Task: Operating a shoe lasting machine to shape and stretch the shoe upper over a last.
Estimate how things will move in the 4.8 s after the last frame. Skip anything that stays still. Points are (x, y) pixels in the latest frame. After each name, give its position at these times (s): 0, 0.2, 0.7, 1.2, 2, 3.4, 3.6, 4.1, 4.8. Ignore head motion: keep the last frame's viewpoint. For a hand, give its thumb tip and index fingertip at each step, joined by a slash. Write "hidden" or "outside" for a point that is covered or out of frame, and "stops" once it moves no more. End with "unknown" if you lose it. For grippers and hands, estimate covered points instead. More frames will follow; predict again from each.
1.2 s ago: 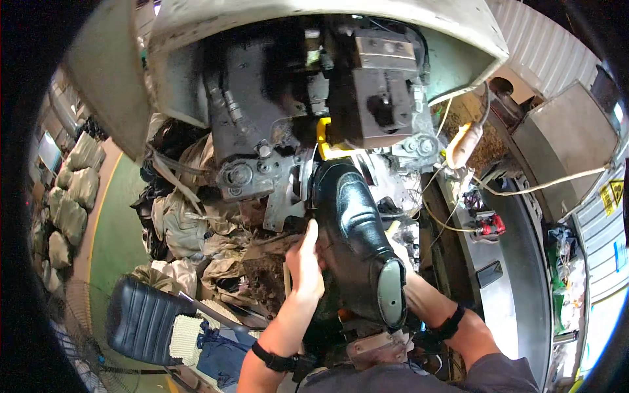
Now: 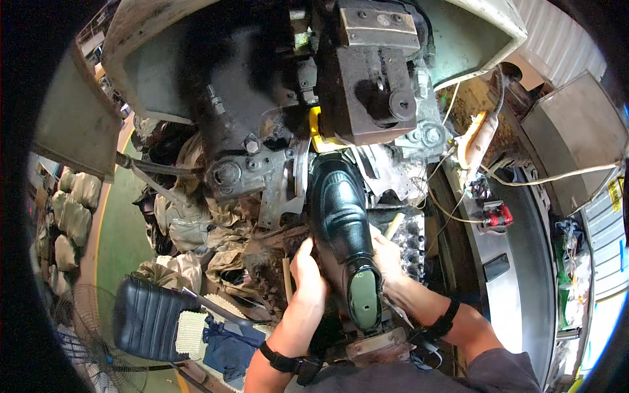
black leather shoe on a green last: (343, 228) (346, 228) (346, 226) (346, 227) (356, 229) (347, 226) (346, 227) (345, 232) (340, 229)
right hand: (362, 234)/(357, 224) (369, 232)/(362, 223) (365, 228)/(363, 217) (367, 224)/(363, 217) (385, 230)/(377, 226) (370, 225)/(368, 216) (372, 222)/(375, 213) (369, 221)/(362, 219) (425, 256)/(434, 246)

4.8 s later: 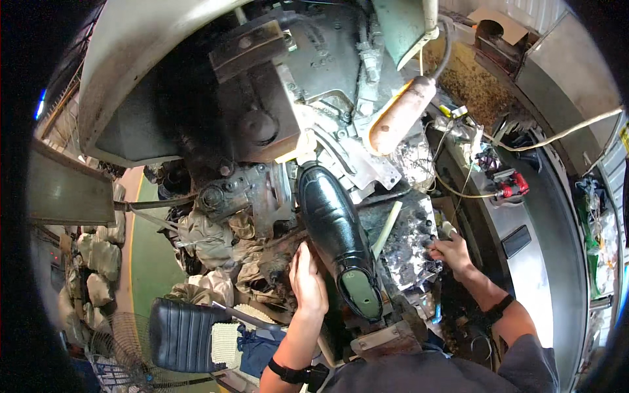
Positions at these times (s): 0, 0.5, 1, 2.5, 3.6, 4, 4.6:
left hand: (298, 248)/(309, 240) (304, 232)/(321, 226) (309, 236)/(322, 230) (304, 231)/(322, 228) (255, 292)/(245, 290) (308, 272)/(302, 247) (373, 262)/(329, 241)
right hand: (433, 242)/(443, 229) (362, 216)/(352, 216) (363, 220)/(366, 208) (363, 223)/(353, 216) (402, 232)/(406, 222) (404, 248)/(414, 230) (405, 250)/(404, 238)

